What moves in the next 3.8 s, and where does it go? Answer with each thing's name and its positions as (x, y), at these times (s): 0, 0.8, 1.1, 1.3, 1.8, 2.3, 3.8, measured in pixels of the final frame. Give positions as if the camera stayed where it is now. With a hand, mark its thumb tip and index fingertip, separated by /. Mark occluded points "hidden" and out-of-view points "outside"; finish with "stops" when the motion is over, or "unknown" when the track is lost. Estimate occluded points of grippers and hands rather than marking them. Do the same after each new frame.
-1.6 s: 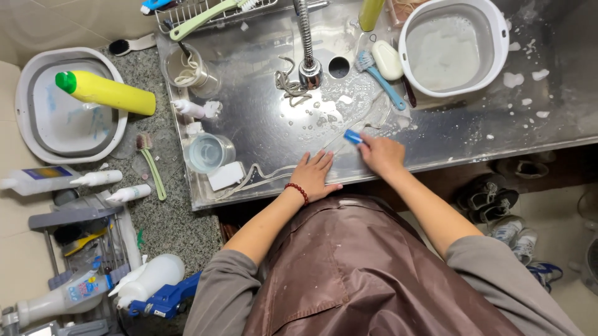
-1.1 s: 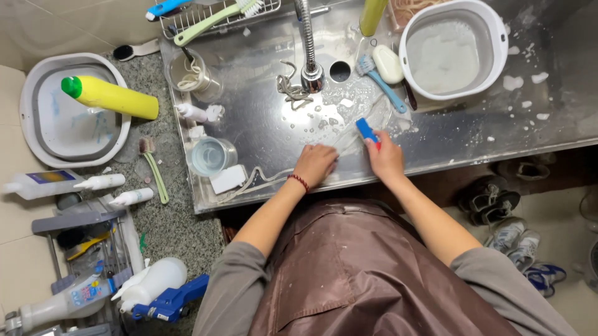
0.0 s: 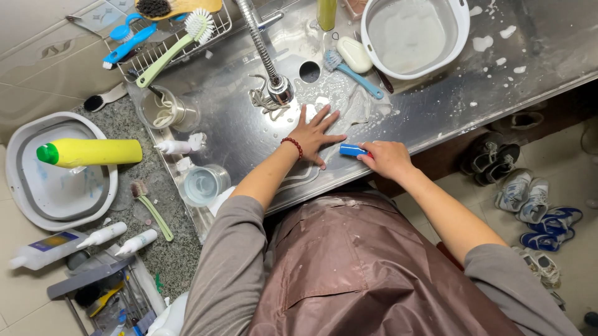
blue and red scrub brush: (361, 151) (340, 159) (350, 139) (345, 148) (348, 134) (339, 149) (341, 121)
left hand: (320, 172)/(345, 137) (317, 174)/(344, 132) (316, 176)/(343, 133) (317, 175)/(343, 133) (318, 176)/(340, 131) (316, 175)/(340, 129) (299, 196)/(313, 152)
right hand: (359, 158)/(361, 147) (340, 164)/(337, 156) (347, 152)/(339, 145) (349, 154)/(334, 147) (351, 138)/(339, 133) (340, 151)/(332, 147) (339, 122)/(342, 114)

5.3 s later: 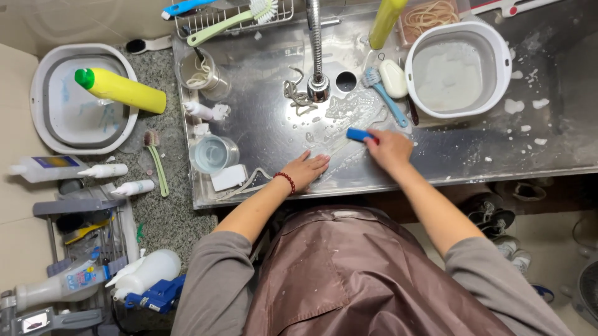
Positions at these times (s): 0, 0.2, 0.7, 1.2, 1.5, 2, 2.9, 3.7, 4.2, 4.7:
blue and red scrub brush: (368, 138) (343, 147) (364, 125) (351, 140) (346, 149) (386, 124) (371, 153) (352, 159) (365, 151) (356, 158)
long white shoelaces: (330, 154) (324, 161) (325, 155) (324, 159) (322, 160) (321, 162) (337, 155) (330, 158) (336, 153) (334, 157)
left hand: (307, 187)/(328, 164) (314, 186)/(327, 165) (311, 187)/(323, 164) (312, 187)/(321, 167) (311, 188)/(320, 169) (311, 185)/(318, 175) (330, 171)/(359, 141) (326, 174)/(359, 140) stops
right hand: (361, 141)/(364, 133) (345, 147)/(340, 143) (363, 129)/(360, 127) (349, 146)/(346, 141) (351, 146)/(349, 140) (386, 124)/(388, 119) (371, 156)/(373, 149) (352, 162)/(350, 153) (364, 155)/(363, 146) (360, 167)/(354, 150)

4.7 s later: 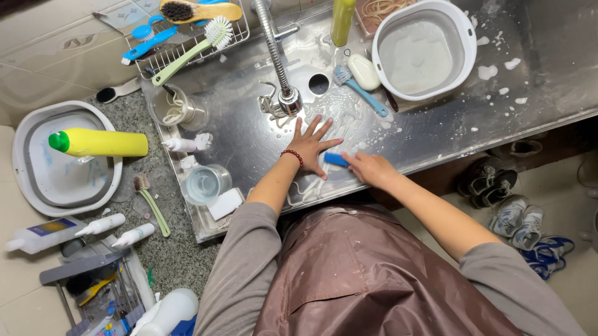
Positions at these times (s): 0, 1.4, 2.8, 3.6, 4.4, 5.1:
blue and red scrub brush: (346, 162) (344, 160) (341, 148) (347, 134) (336, 135) (350, 125)
long white shoelaces: (323, 166) (320, 168) (316, 156) stops
left hand: (320, 184)/(342, 141) (322, 183)/(336, 134) (318, 195)/(326, 166) (319, 192)/(322, 171) stops
right hand: (351, 170)/(342, 155) (348, 165)/(340, 157) (344, 153)/(338, 144) (350, 137)/(345, 130) (338, 140)/(334, 129) (347, 128)/(348, 117)

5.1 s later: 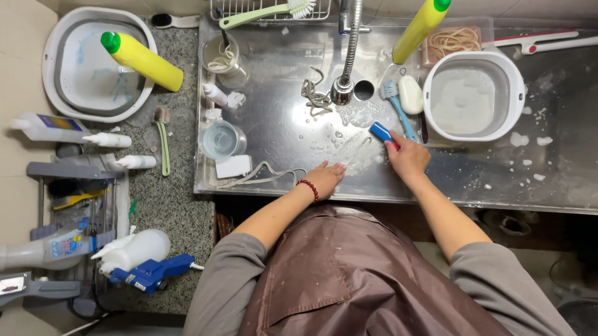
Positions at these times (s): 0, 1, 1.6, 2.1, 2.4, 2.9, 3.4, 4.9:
blue and red scrub brush: (390, 140) (354, 161) (363, 160) (369, 161) (364, 161) (360, 160) (354, 149) (372, 141)
left hand: (331, 188)/(343, 174) (348, 189)/(348, 168) (345, 186)/(347, 163) (345, 169)/(351, 159) (356, 182)/(351, 157) (353, 182)/(349, 156) (353, 187)/(348, 159) (349, 190)/(340, 168)
right hand: (386, 141)/(391, 132) (354, 166)/(355, 155) (360, 164)/(363, 153) (366, 163)/(372, 155) (360, 164)/(365, 155) (358, 165)/(360, 154) (354, 154)/(354, 144) (371, 145)/(373, 134)

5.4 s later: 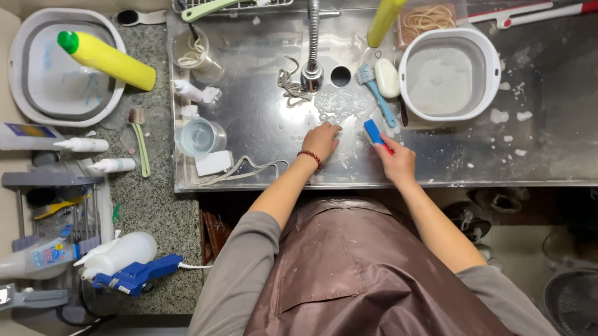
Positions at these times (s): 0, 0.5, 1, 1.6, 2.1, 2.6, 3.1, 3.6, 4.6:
blue and red scrub brush: (380, 142) (400, 148) (427, 99) (456, 118) (444, 151) (310, 152) (324, 146) (324, 135) (312, 135)
long white shoelaces: (335, 138) (339, 153) (371, 154) (370, 121) (392, 138) (381, 142) (378, 140) (377, 138) (366, 138)
left hand: (336, 142)/(339, 131) (348, 122)/(346, 118) (429, 113)/(438, 100) (309, 110)/(316, 100) (295, 139)/(300, 138) (282, 155)/(285, 152) (281, 153)/(281, 153) stops
right hand: (377, 146)/(383, 135) (395, 152)/(401, 140) (402, 129)/(387, 96) (420, 136)/(442, 134) (438, 150)/(439, 143) (309, 154)/(313, 145) (325, 148)/(329, 147) (324, 135)/(325, 131) (314, 131)/(316, 129)

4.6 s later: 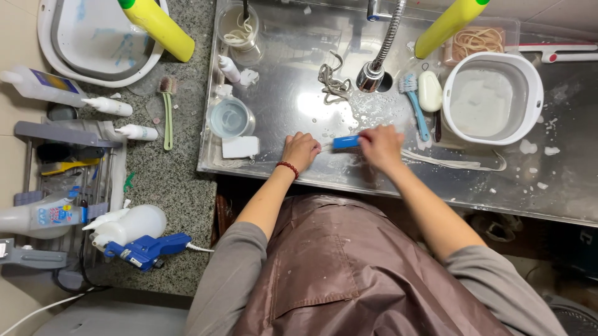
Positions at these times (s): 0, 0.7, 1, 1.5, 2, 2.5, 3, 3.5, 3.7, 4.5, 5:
blue and red scrub brush: (358, 141) (365, 149) (372, 163) (366, 165) (353, 164) (356, 161) (354, 158) (355, 151) (351, 146) (348, 151) (349, 151)
long white shoelaces: (411, 155) (410, 155) (416, 156) (426, 157) (426, 156) (424, 156) (424, 158) (422, 157) (421, 156) (417, 155) (415, 156)
left hand: (318, 151)/(318, 151) (326, 149)/(340, 145) (323, 152)/(345, 146) (321, 167)/(354, 145) (324, 171)/(361, 141) (323, 170)/(360, 139) (321, 171)/(358, 138) (321, 171)/(358, 136) stops
right hand: (361, 138)/(362, 136) (367, 151)/(369, 153) (372, 164)/(377, 164) (364, 168)/(369, 163) (359, 164)/(361, 157) (357, 165)/(358, 156) (353, 164)/(354, 156) (359, 155)/(354, 145) (354, 150)/(347, 142) stops

